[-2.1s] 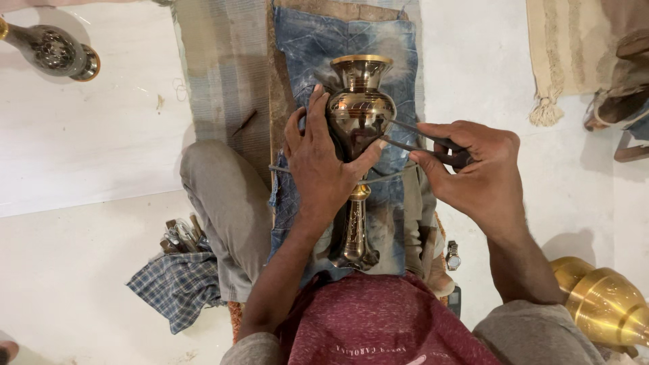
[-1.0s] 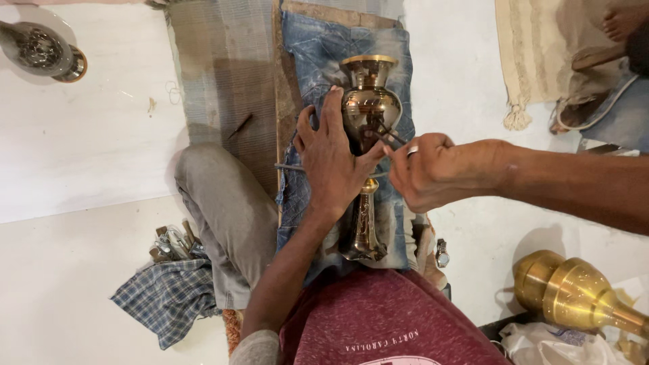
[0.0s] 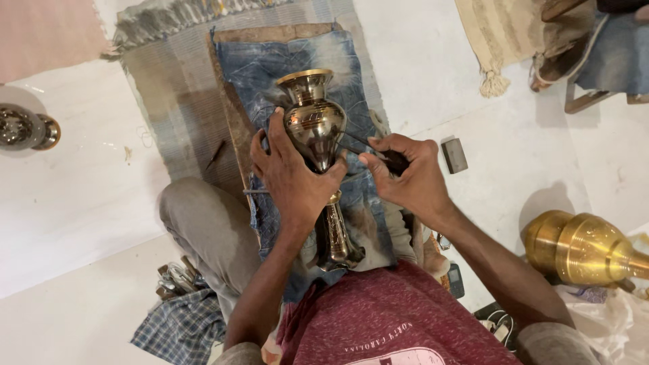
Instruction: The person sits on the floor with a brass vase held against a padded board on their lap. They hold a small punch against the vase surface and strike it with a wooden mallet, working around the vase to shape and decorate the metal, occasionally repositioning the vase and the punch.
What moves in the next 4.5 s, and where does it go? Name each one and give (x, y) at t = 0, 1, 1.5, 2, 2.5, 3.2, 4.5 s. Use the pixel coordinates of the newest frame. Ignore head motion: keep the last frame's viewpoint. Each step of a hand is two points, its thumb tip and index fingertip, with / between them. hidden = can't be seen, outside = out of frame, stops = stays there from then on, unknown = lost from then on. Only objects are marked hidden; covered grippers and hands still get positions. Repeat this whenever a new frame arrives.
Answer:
metal divider compass: (373, 151) (349, 156) (382, 170) (404, 179) (421, 186) (427, 203) (427, 203)
small metal punch: (216, 155) (216, 155) (216, 155) (216, 155) hidden hidden (297, 162)
left hand: (340, 159)/(277, 110) (355, 161)/(287, 115) (345, 170)/(281, 113) (287, 160)/(265, 131) (193, 160)/(171, 160) (183, 173)/(161, 151) (304, 162)/(298, 142)
right hand: (364, 158)/(371, 158) (361, 196)/(347, 169) (368, 178)/(377, 167) (378, 166)/(388, 162) (409, 181)/(416, 168) (360, 243)/(355, 224) (410, 275)/(406, 261)

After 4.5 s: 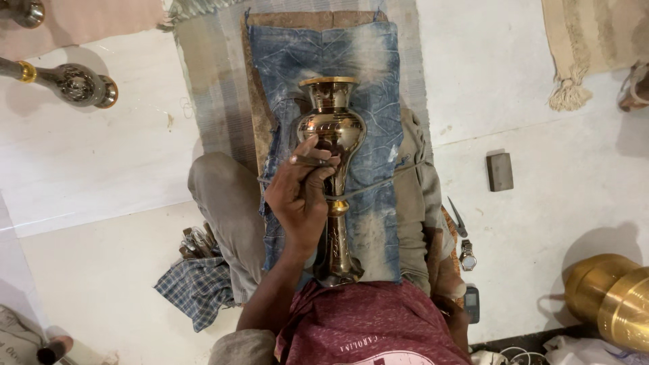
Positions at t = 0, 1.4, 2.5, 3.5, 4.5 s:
small metal punch: (312, 161) hidden (363, 166) (346, 161) (355, 174)
wooden stick mallet: hidden (361, 152) (397, 190) (382, 146) (450, 191)
left hand: (322, 161)/(317, 140) (318, 183)/(332, 162) (322, 167)/(360, 152) (319, 190)/(340, 160) (327, 174)/(349, 169)
right hand: (424, 290)/(423, 274) (430, 183)/(403, 151) (405, 243)/(422, 199) (431, 195)/(427, 153) (453, 212)/(462, 190)

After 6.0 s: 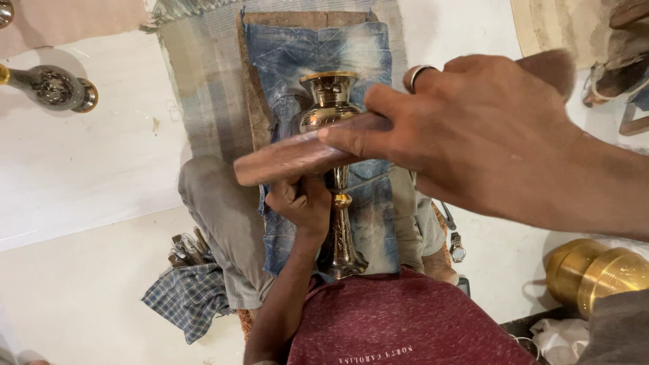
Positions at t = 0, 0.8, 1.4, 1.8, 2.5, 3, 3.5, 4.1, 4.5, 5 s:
small metal punch: hidden (320, 156) (319, 161) hidden hidden (351, 154) (366, 168) (354, 157) (324, 148) (278, 134)
wooden stick mallet: (390, 124) (353, 122) (362, 133) (351, 168) (364, 152) (398, 151) (430, 200) (417, 159) (373, 122) (422, 133)
left hand: (306, 162)/(299, 153) (313, 160)/(314, 148) (309, 160)/(315, 153) (329, 170)/(317, 165) (326, 175)/(330, 165) (324, 168)/(348, 147) (343, 156)/(361, 155) (331, 165)/(350, 150) (335, 175)/(319, 148) (297, 137)/(281, 119)
right hand: (416, 155)/(315, 123) (425, 150)/(351, 95) (408, 180)/(395, 123) (411, 176)/(381, 153) (426, 165)/(404, 139) (426, 206)/(431, 158) (421, 228)/(441, 201) (446, 199)/(446, 161) (423, 162)/(399, 120) (403, 184)/(417, 149)

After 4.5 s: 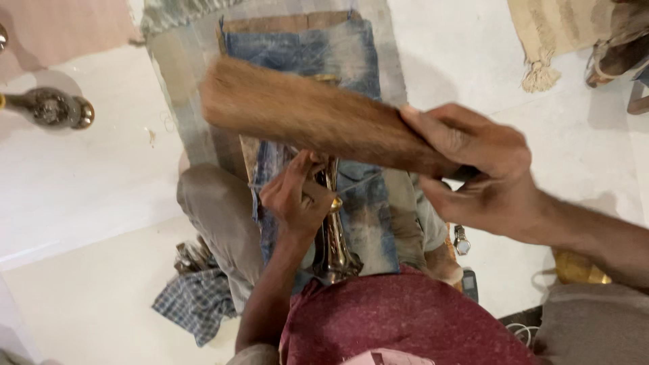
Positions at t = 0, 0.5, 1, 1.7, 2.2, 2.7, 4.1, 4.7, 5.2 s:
small metal punch: (311, 152) (262, 141) (307, 112) (327, 109) (319, 105) (311, 100) (258, 125) (312, 125) (318, 126)
wooden stick mallet: (350, 126) (411, 130) (402, 155) (413, 102) (408, 118) (407, 115) (387, 94) (381, 118) (407, 99)
left hand: (326, 177)/(307, 152) (282, 143)/(263, 127) (302, 122)/(306, 101) (318, 132)/(330, 96) (325, 130)/(337, 114) (304, 113)/(308, 89) (279, 126)/(256, 109) (307, 129)/(300, 116) (314, 128)/(322, 99)
right hand: (407, 163)/(372, 124) (395, 182)/(407, 146) (402, 204)/(418, 158) (466, 147)/(459, 83) (455, 154)/(447, 96) (449, 166)/(434, 107) (443, 148)/(422, 82) (426, 165)/(418, 109) (454, 128)/(419, 84)

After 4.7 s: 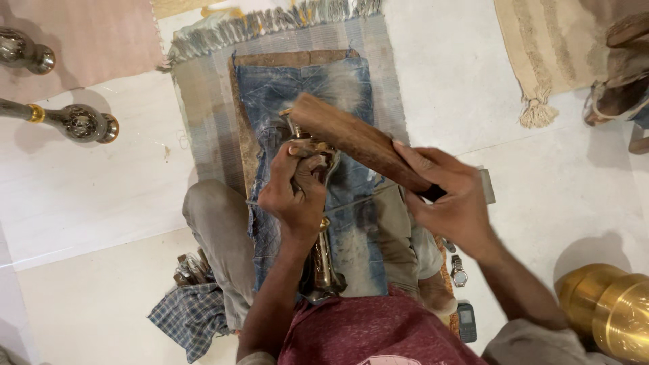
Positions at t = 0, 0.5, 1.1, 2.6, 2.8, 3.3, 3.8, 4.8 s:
small metal punch: (307, 151) (312, 152) (349, 150) hidden hidden hidden (352, 158) hidden
wooden stick mallet: (370, 148) (389, 132) (438, 159) (406, 144) (410, 143) (402, 148) (437, 187) (411, 154)
left hand: (303, 155)/(296, 142) (309, 154)/(316, 128) (313, 153)/(348, 145) (298, 168)/(298, 149) (303, 170)/(301, 154) (312, 167)/(312, 137) (314, 161)/(346, 153) (299, 163)/(308, 145)
right hand: (413, 193)/(403, 142) (434, 160)/(397, 121) (430, 212)/(441, 165) (431, 159)/(347, 125) (432, 166)/(339, 129) (451, 174)/(416, 148) (430, 230)/(436, 190) (435, 165)/(392, 141)

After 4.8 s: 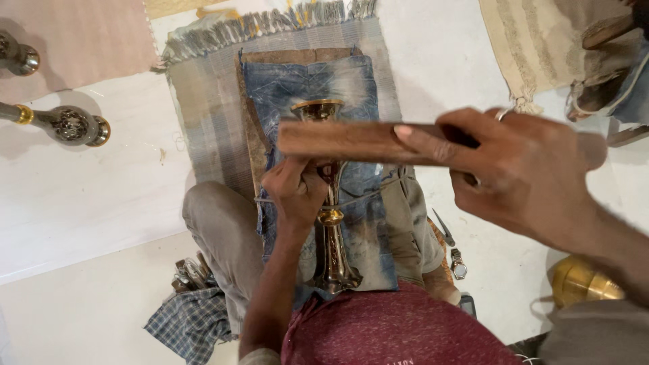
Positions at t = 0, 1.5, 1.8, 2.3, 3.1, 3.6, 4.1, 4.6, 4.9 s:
small metal punch: hidden (316, 142) (306, 133) (312, 138) (321, 145) (332, 142) (330, 144) (303, 153) hidden
wooden stick mallet: (426, 144) (427, 133) (368, 80) (385, 86) (415, 131) (407, 158) (450, 123) (382, 119) (415, 128)
left hand: (308, 159)/(318, 140) (312, 142)/(327, 122) (292, 139)/(306, 123) (296, 155)/(295, 142) (308, 146)/(324, 126) (328, 157)/(343, 138) (321, 159)/(329, 136) (302, 157)/(305, 141) (303, 158)/(301, 149)
right hand: (447, 154)/(411, 130) (459, 155)/(440, 111) (436, 125)/(384, 70) (380, 115)/(286, 85) (443, 154)/(421, 108) (445, 195)/(437, 146) (454, 173)/(447, 130) (446, 141)/(368, 106) (453, 161)/(372, 125)

